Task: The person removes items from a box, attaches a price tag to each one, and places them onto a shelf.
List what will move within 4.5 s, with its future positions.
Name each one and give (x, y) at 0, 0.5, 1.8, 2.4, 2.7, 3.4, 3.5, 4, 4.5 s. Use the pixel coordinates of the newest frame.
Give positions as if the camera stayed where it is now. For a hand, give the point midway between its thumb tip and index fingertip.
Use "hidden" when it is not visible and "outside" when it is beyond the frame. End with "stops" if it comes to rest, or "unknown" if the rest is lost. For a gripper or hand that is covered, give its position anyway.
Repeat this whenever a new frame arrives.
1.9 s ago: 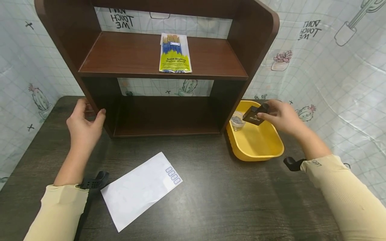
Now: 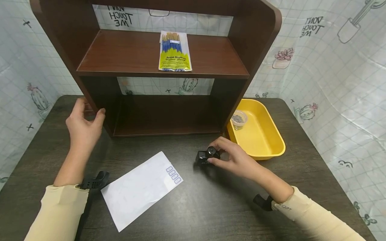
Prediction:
white label sheet: (141, 191) (141, 191) (141, 191) (141, 191) (141, 191) (142, 191) (142, 191) (145, 196) (158, 189)
blue-bordered price sticker: (169, 169) (169, 169) (169, 169) (169, 169) (169, 169) (169, 169) (169, 169) (176, 179) (186, 168)
left hand: (106, 105) (107, 105) (107, 107) (134, 149) (153, 161) (162, 165) (162, 165) (170, 165) (177, 164)

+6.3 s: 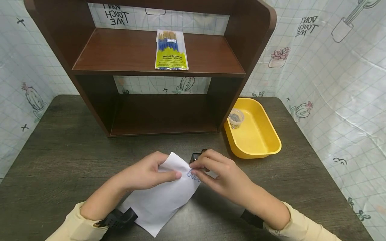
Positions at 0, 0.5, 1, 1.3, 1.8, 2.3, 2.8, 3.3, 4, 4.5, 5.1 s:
white label sheet: (161, 194) (160, 194) (155, 197) (148, 203) stops
blue-bordered price sticker: (190, 173) (188, 175) (190, 175) (199, 171) (202, 168) (203, 166) (202, 167) (202, 166) (203, 165) stops
left hand: (189, 175) (189, 171) (184, 174) (180, 173) (170, 175) (189, 160) (206, 160) stops
right hand: (199, 172) (201, 174) (201, 176) (210, 174) (214, 171) (214, 169) (213, 170) (213, 170) (214, 169) (217, 166) (213, 159)

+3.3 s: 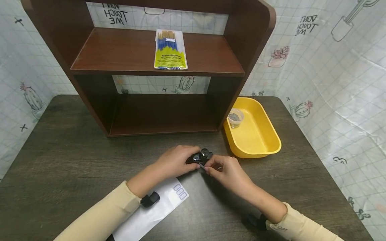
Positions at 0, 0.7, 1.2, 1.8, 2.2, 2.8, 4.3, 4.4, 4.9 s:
black ink bottle: (200, 158) (200, 158) (201, 158) (201, 157) (201, 158) (201, 159) (197, 158) (194, 157) (173, 139)
blue-bordered price sticker: (202, 166) (203, 165) (204, 164) (202, 163) (203, 163) (202, 164) (198, 163) (196, 162) (172, 143)
left hand: (207, 160) (206, 161) (206, 161) (206, 162) (206, 162) (186, 143) (100, 97) stops
right hand: (212, 169) (213, 169) (217, 165) (213, 159) (213, 159) (214, 159) (209, 159) (206, 157) (185, 138)

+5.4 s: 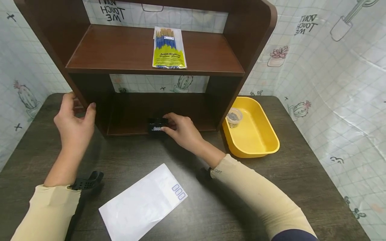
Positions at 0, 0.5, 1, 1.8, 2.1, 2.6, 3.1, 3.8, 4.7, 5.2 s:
black ink bottle: (158, 125) (150, 122) stops
blue-bordered price sticker: (157, 129) (150, 125) stops
right hand: (169, 123) (162, 120) (161, 119) (168, 121) (175, 130) (202, 133) (233, 127) (241, 108) (237, 112) (239, 116)

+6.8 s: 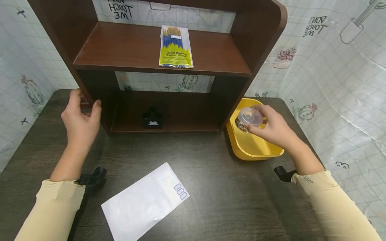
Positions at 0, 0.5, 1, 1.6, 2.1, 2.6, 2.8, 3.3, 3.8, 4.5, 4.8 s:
white label sheet: (145, 203) (145, 203) (145, 203) (145, 203) (145, 203) (145, 203) (145, 203) (145, 203) (144, 203) (148, 203) (156, 199)
small clear tub of pins: (249, 120) (232, 131) (211, 154) (204, 162) (202, 164) stops
left hand: (101, 95) (101, 96) (102, 95) (101, 95) (107, 114) (151, 154) (165, 164) (170, 169) (170, 171) (178, 171) (182, 166)
right hand: (254, 118) (238, 130) (216, 154) (208, 162) (207, 163) (206, 164) (205, 164) (206, 164) (205, 164) (206, 157) (201, 171)

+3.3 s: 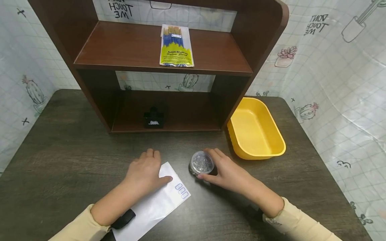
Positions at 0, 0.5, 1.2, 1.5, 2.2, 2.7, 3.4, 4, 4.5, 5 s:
white label sheet: (146, 202) (146, 202) (149, 202) (157, 198) (159, 195) (158, 196) (161, 197) (161, 197) (158, 198) (155, 199)
left hand: (171, 168) (171, 170) (179, 170) (183, 166) (186, 169) (183, 180) stops
right hand: (207, 163) (206, 163) (207, 157) (202, 171) (203, 187) (200, 186) (200, 179) (200, 179) (199, 181) (199, 185)

